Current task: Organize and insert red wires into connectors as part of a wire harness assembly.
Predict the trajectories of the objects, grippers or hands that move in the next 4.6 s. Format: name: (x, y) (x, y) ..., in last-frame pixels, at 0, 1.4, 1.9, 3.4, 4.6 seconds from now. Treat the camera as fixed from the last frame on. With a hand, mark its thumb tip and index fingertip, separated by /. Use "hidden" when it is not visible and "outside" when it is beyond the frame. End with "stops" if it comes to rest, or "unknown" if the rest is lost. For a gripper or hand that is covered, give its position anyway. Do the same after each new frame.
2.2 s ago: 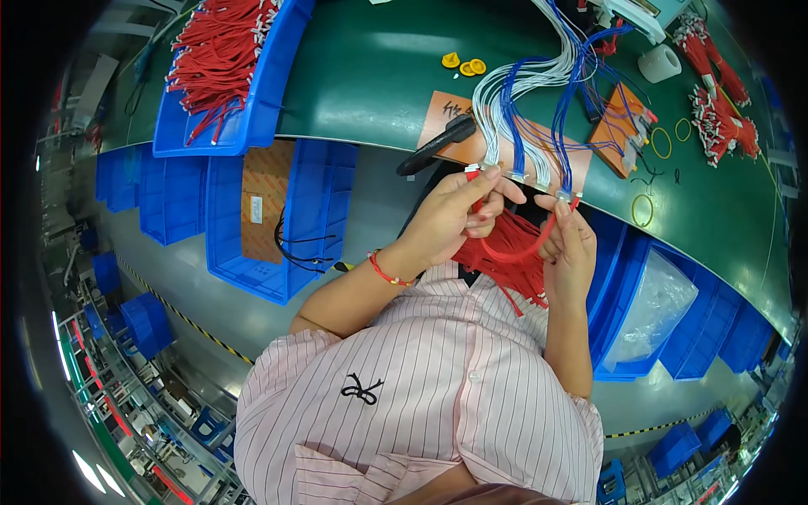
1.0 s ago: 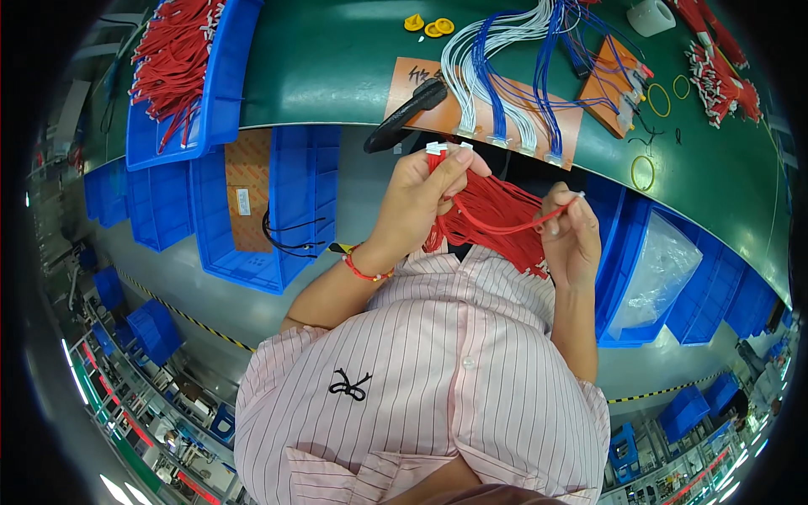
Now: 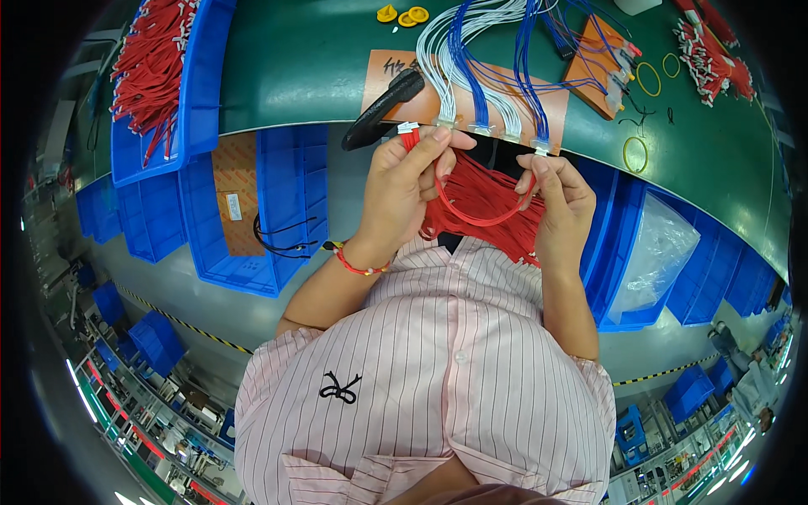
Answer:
bunch of red wires with white connectors: (414, 162) (383, 191) (405, 196) (399, 198) (394, 202)
red wire with white connectors: hidden hidden (472, 192) (491, 225) (428, 267)
left hand: (438, 129)/(468, 143) (392, 155)/(405, 188) (425, 155)/(452, 152) (412, 152)/(457, 160) (418, 187)/(435, 223)
right hand: (541, 160)/(521, 161) (501, 163)/(497, 159) (487, 208)/(490, 202) (547, 159)/(523, 155) (499, 174)/(502, 164)

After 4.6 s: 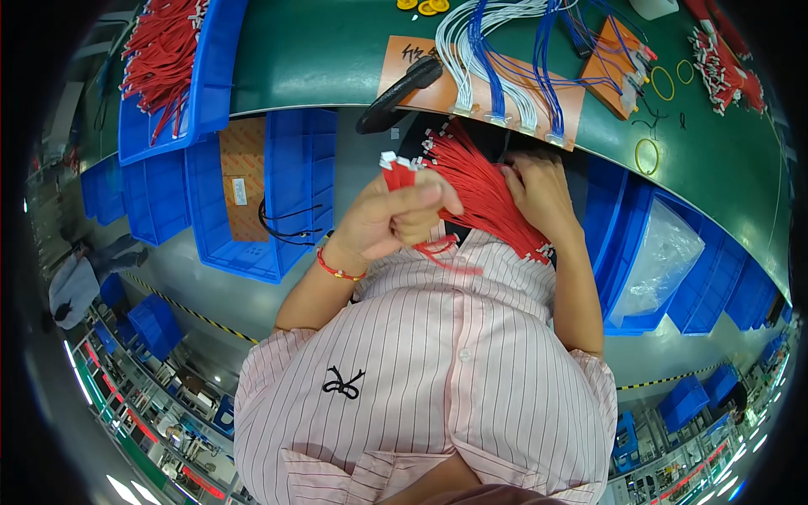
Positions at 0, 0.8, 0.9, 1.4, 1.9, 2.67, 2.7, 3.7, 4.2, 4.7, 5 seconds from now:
bunch of red wires with white connectors: (404, 189) (435, 183) (437, 179) (414, 144) (412, 138) (419, 158) (421, 155) (402, 196) (370, 165) (418, 145) (419, 144)
red wire with white connectors: hidden (501, 219) (502, 217) (512, 175) (494, 196) (493, 208) (493, 208) hidden hidden hidden hidden
red wire with white connectors: hidden hidden hidden hidden hidden hidden hidden (490, 188) (472, 179) (489, 170) (486, 181)
left hand: (429, 175)/(445, 212) (466, 165)/(491, 167) (469, 162)/(494, 162) (457, 127)/(475, 134) (449, 118)/(473, 128) (444, 129)/(482, 145) (447, 126)/(484, 144) (441, 181)/(462, 182) (399, 137)/(427, 152) (455, 124)/(473, 139) (457, 122)/(474, 135)
right hand: (509, 168)/(512, 159) (519, 237)/(515, 228) (523, 228)/(516, 223) (578, 188)/(564, 181) (550, 158)/(534, 158) (563, 154)/(543, 147) (563, 154)/(543, 147) (487, 187)/(491, 183) (496, 186)/(486, 178) (506, 180)/(492, 164) (519, 176)/(510, 162)

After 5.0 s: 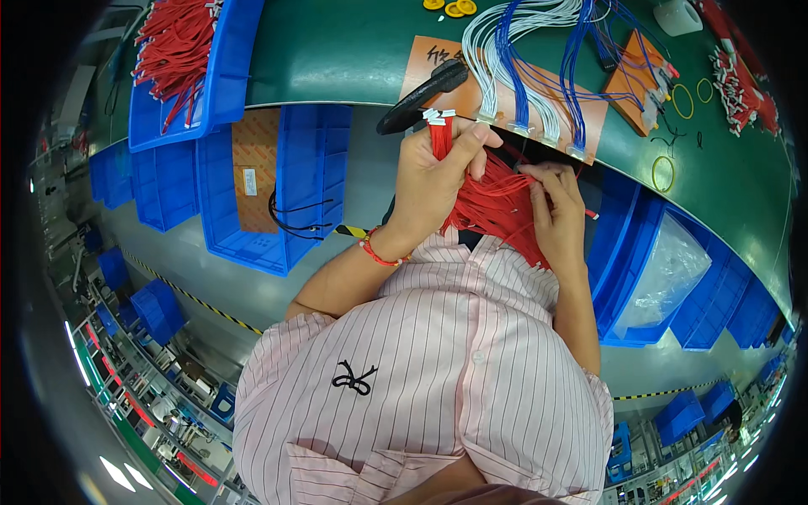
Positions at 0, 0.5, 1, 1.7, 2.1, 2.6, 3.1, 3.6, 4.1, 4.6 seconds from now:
bunch of red wires with white connectors: (442, 146) (428, 177) (438, 187) (410, 204) (407, 192) (460, 149) (464, 230) (464, 205) (448, 149) (443, 145)
red wire with white connectors: (505, 188) (509, 197) (499, 210) (507, 217) (509, 222) (520, 215) hidden hidden hidden hidden
red wire with white connectors: hidden hidden hidden hidden hidden hidden (555, 203) (525, 212) (529, 195) (515, 208)
left hand: (482, 127)/(497, 140) (469, 169)/(478, 180) (472, 182)/(482, 197) (422, 162)/(465, 159) (418, 149)/(459, 153) (485, 116)/(514, 155) (490, 205)/(488, 248) (500, 192)/(528, 183) (487, 135)/(502, 153) (483, 126)/(500, 142)
right hand: (537, 184)/(530, 169) (543, 193)/(539, 181) (568, 204)/(558, 184) (577, 166)/(560, 162) (584, 165)/(567, 159) (528, 231)/(531, 223) (563, 216)/(566, 214) (527, 195)/(514, 202) (580, 219)/(577, 212) (563, 179)/(548, 173)

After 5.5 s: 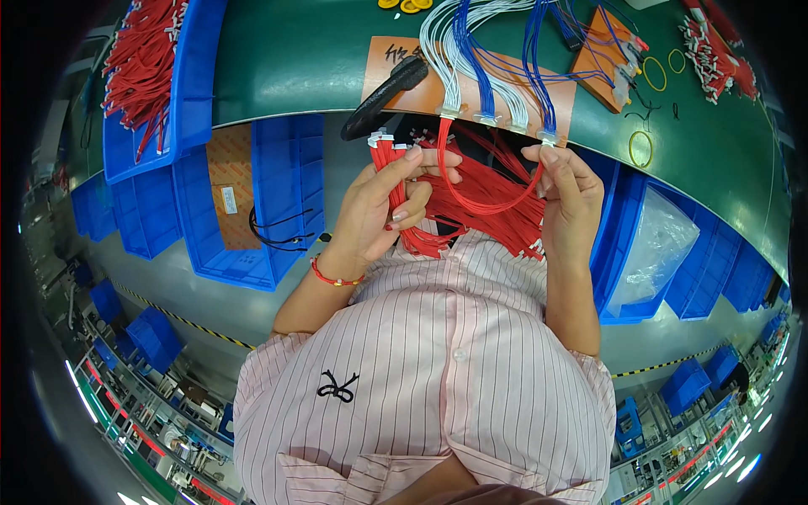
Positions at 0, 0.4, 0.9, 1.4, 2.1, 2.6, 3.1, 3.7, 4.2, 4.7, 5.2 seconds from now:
bunch of red wires with white connectors: (394, 183) (415, 152) (430, 146) (424, 192) (410, 145) (400, 144) (398, 177) (426, 143) (426, 211) (407, 154) (409, 138)
red wire with white connectors: hidden hidden hidden (511, 205) (496, 214) (491, 207) (489, 211) (495, 211) hidden hidden hidden
red wire with white connectors: hidden hidden hidden hidden hidden hidden hidden hidden (504, 172) (502, 182) (484, 219)
left hand: (412, 149)/(453, 157) (442, 127)/(480, 146) (448, 112)/(474, 157) (457, 179)/(481, 178) (448, 124)/(465, 140) (430, 119)/(467, 133) (419, 139)/(461, 151) (449, 114)/(477, 145) (455, 202)/(464, 230) (446, 134)/(470, 145) (450, 123)/(466, 142)
right hand: (551, 150)/(531, 151) (558, 151)/(533, 145) (505, 149)/(510, 139) (504, 188)/(492, 191) (556, 204)/(538, 194) (546, 151)/(528, 151) (556, 149)/(532, 145) (483, 149)/(489, 119) (498, 177)/(504, 175) (535, 193)/(530, 184) (547, 205)/(525, 200)

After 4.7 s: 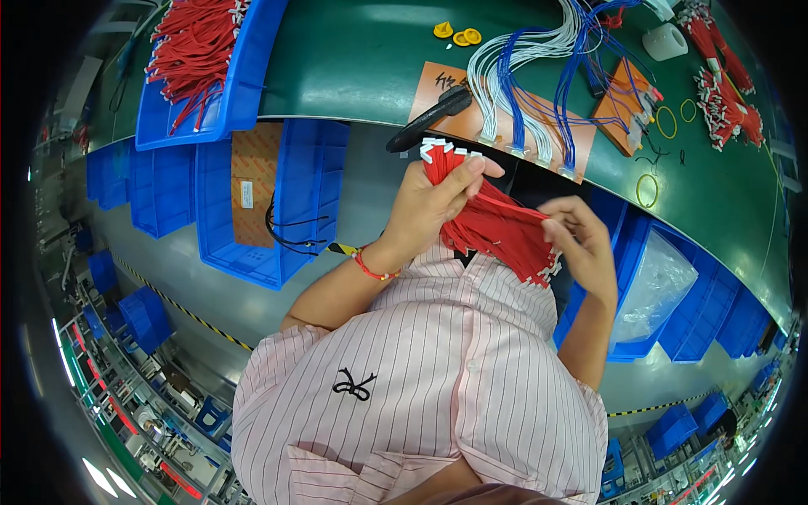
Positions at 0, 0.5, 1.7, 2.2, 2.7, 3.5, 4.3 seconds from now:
bunch of red wires with white connectors: (441, 173) (444, 159) (440, 166) (464, 175) (436, 194) (439, 159) (431, 189)
red wire with white connectors: (520, 210) (502, 240) (508, 237) (518, 241) hidden hidden hidden
red wire with white connectors: hidden hidden hidden hidden (507, 208) (511, 223) (502, 229)
left hand: (478, 160)/(497, 172) (483, 150)/(494, 169) (470, 151)/(498, 165) (492, 158)/(506, 198) (471, 183)/(492, 192) (479, 151)/(487, 168) (455, 161)/(486, 167)
right hand: (548, 223)/(544, 215) (559, 234)/(540, 228) (570, 187)/(544, 181) (490, 184)/(494, 174) (508, 209)/(511, 208) (559, 232)/(554, 223) (561, 185)/(536, 189)

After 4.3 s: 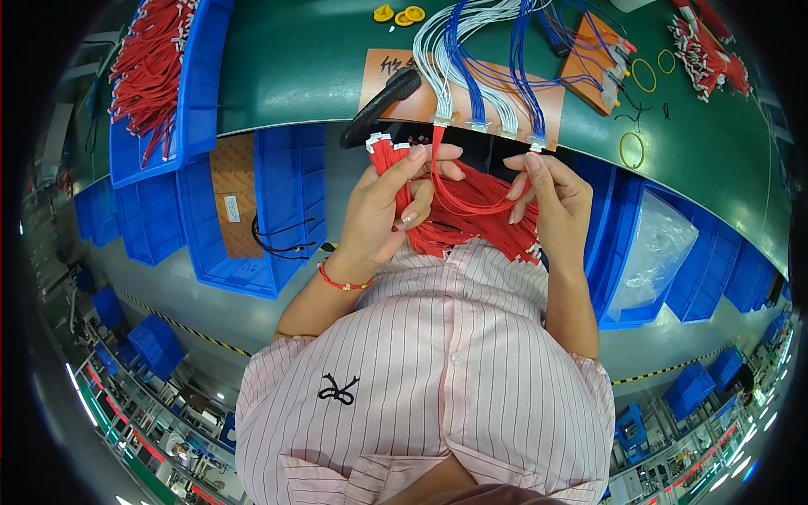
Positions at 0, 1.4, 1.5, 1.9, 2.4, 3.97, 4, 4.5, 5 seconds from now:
bunch of red wires with white connectors: (396, 181) (425, 197) (431, 222) (403, 161) (404, 153) (409, 142) (410, 142) (411, 203) (435, 225)
red wire with white connectors: (477, 211) (491, 229) hidden hidden hidden hidden hidden hidden hidden
red wire with white connectors: hidden (473, 161) (486, 170) (483, 205) (475, 224) (489, 215) (488, 216) (477, 229) (497, 301)
red wire with white connectors: hidden hidden hidden hidden hidden hidden hidden (477, 164) (484, 187)
left hand: (415, 148)/(452, 148) (449, 179)/(453, 223) (449, 199)/(456, 234) (438, 145)/(462, 159) (442, 130)/(457, 150) (437, 125)/(467, 143) (439, 124)/(468, 143) (438, 175)/(425, 223) (456, 211)/(463, 235)
right hand: (535, 156)/(510, 163) (475, 163)/(478, 160) (483, 170)/(485, 167) (492, 214)/(488, 198) (543, 203)/(521, 197) (532, 162)/(512, 157) (518, 164)/(505, 157) (481, 172)/(483, 170) (488, 196)/(492, 194)

